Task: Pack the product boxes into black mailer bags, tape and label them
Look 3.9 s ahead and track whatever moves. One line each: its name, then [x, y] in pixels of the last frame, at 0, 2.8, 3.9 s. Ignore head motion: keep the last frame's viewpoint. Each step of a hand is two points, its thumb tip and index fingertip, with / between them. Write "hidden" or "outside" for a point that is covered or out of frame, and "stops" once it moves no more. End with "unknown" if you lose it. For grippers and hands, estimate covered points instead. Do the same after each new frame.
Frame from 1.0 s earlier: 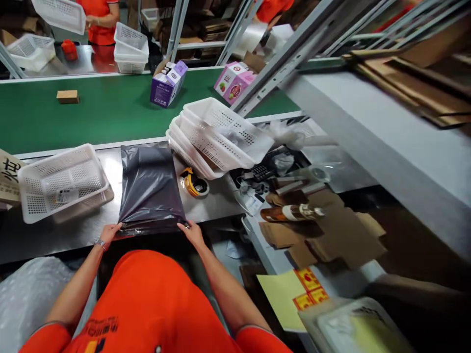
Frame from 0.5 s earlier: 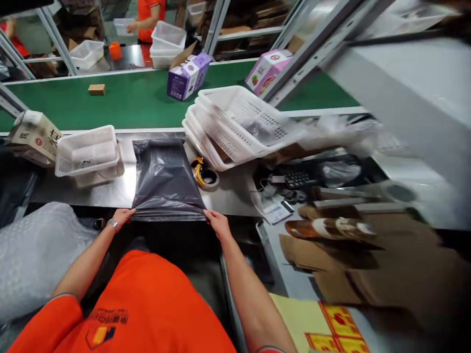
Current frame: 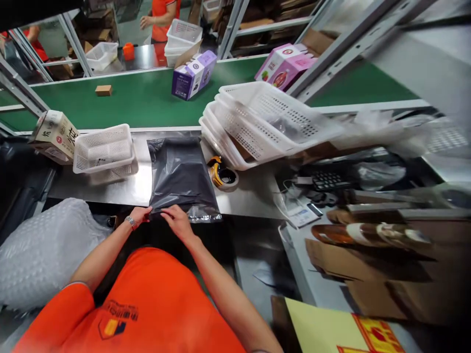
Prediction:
left hand: [157, 206]/[148, 214] [193, 185]/[199, 172] [160, 208]/[170, 195]
right hand: [163, 213]/[161, 211] [215, 211]/[215, 221] [234, 161]/[233, 164]

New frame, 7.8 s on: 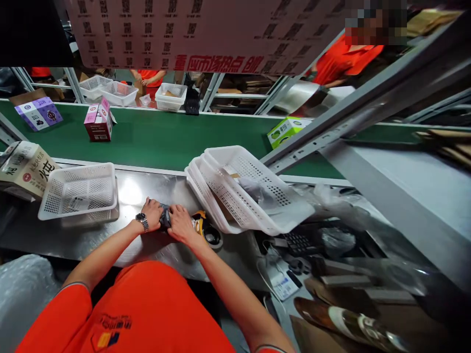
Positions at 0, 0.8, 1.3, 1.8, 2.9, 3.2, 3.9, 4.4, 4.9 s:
black plastic mailer bag: [164, 219] [170, 228] [159, 223] [165, 227] [163, 223] [162, 222] [162, 218] [163, 225] [155, 222]
yellow tape dispenser with tape roll: [207, 230] [207, 230] [207, 230] [207, 230] [187, 212] [181, 206] [208, 234] [200, 217] hidden

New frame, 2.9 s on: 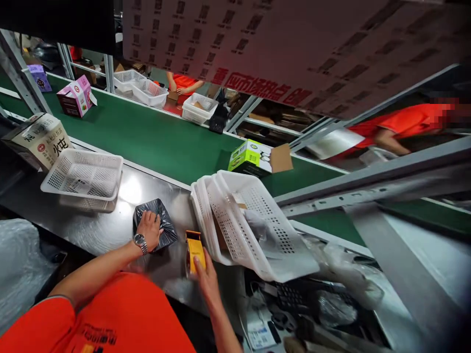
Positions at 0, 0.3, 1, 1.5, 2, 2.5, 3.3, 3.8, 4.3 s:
black plastic mailer bag: [155, 226] [154, 224] [155, 221] [154, 227] [148, 222] [152, 222] [159, 223] [153, 217] [142, 209]
yellow tape dispenser with tape roll: [181, 223] [177, 214] [195, 250] [193, 231] hidden hidden [176, 284] [175, 262] [174, 237]
left hand: [161, 228]/[160, 216] [162, 230]/[160, 225] [164, 231]/[164, 212] [164, 202]/[160, 193] [158, 184]/[156, 190] unknown

